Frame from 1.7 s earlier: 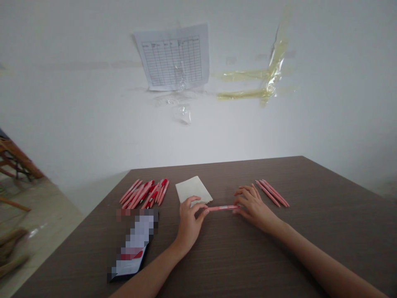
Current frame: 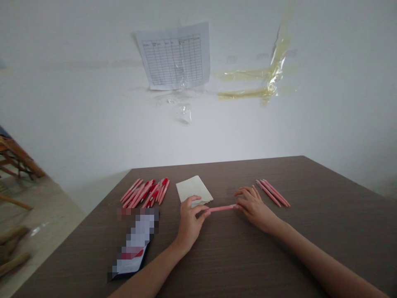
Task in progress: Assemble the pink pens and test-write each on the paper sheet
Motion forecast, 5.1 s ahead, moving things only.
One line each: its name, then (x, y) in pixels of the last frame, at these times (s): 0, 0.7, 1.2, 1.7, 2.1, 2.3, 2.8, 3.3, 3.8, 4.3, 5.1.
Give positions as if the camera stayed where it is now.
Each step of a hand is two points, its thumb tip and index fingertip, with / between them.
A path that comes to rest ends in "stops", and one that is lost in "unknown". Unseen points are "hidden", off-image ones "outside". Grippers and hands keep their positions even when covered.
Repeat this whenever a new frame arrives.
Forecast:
pink pen: (222, 208) (222, 208) (222, 209) (222, 208) (222, 209) (222, 210) (223, 207) (223, 209) (224, 205) (237, 201) (253, 202)
right hand: (237, 205)/(236, 207) (237, 206)/(234, 206) (236, 209)/(233, 207) (234, 211)/(236, 208) (235, 209)/(235, 210) (234, 210)/(236, 212) (234, 208)/(234, 210) (234, 210)/(234, 212) (233, 206)/(232, 204) (246, 190)/(244, 193) (260, 180)/(263, 190)

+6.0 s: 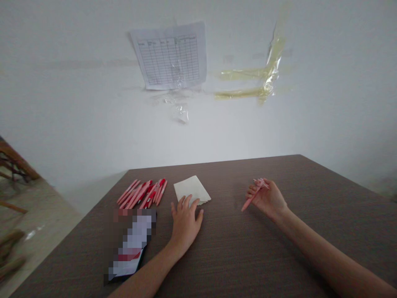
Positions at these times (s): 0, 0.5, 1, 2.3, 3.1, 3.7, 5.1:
pink pen: (252, 195) (252, 196) (254, 197) (242, 197) (238, 197) (235, 199) (239, 196)
white paper sheet: (192, 191) (197, 193) (208, 199) (227, 214) (241, 225) stops
left hand: (199, 211)/(199, 201) (204, 212)/(201, 203) (207, 216)/(206, 206) (212, 221)/(214, 207) (224, 238)/(227, 219) (222, 229)/(222, 214) (222, 229)/(221, 214)
right hand: (259, 179)/(262, 186) (259, 177)/(257, 182) (255, 179)/(251, 179) (233, 199)/(231, 197) (229, 201)/(227, 203) (227, 203)/(224, 206) (230, 200)/(229, 204)

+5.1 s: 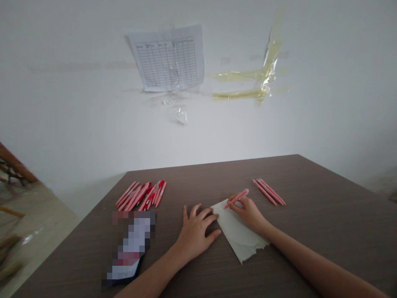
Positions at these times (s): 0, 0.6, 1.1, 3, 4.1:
pink pen: (237, 198) (251, 188) (250, 192) (255, 181) (256, 187)
white paper sheet: (239, 228) (240, 229) (239, 229) (229, 225) (223, 220)
left hand: (220, 232)/(220, 216) (219, 233)/(219, 217) (218, 234)/(218, 218) (212, 224)/(209, 214) (211, 225)/(212, 215)
right hand: (229, 202)/(227, 207) (246, 184)/(243, 190) (257, 176)/(252, 185) (251, 180)/(249, 178) (257, 187)/(257, 184)

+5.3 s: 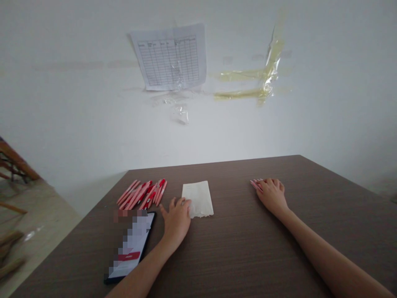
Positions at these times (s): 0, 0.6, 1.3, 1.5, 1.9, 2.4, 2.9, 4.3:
pink pen: (256, 187) (259, 190) (262, 193) stops
pink pen: (162, 194) (162, 194) (162, 193) (162, 193) (163, 193) (162, 195) (196, 196) (217, 211)
left hand: (185, 208)/(191, 202) (182, 202)/(184, 196) (157, 198)/(155, 199) (157, 199)/(155, 199) (156, 201)/(155, 201) (155, 197)/(158, 195) (186, 204)/(188, 206) (202, 213)/(205, 215)
right hand: (258, 186)/(257, 182) (254, 189)/(252, 183) (240, 198)/(237, 194) (240, 199)/(236, 194) (240, 199)/(236, 195) (239, 199)/(236, 195) (240, 199)/(235, 195) (230, 207)/(229, 210)

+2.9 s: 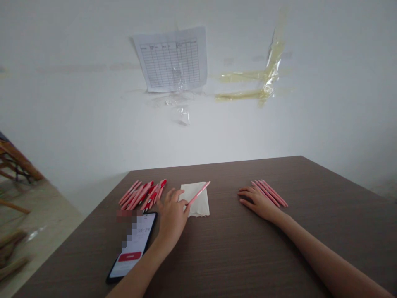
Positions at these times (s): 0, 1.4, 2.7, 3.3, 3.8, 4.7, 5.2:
pink pen: (197, 196) (218, 211) (216, 211) stops
left hand: (187, 204)/(189, 207) (204, 213)/(206, 215) (201, 211)/(204, 215) stops
right hand: (241, 200)/(236, 195) (231, 208)/(230, 211) (230, 209)/(230, 210) (230, 208)/(230, 206) (231, 204)/(232, 207) (233, 203)/(232, 206) (231, 205)/(229, 200)

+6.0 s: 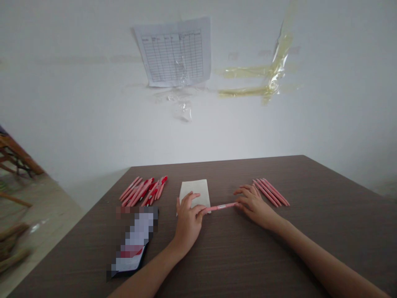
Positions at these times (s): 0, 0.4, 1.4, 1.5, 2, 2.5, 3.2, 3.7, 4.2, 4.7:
right hand: (237, 204)/(235, 206) (236, 206)/(234, 202) (237, 203)/(236, 202) (237, 203)/(236, 202) (238, 204)/(236, 207) (236, 204)/(231, 195) (235, 205)/(233, 199) (236, 205)/(234, 202) stops

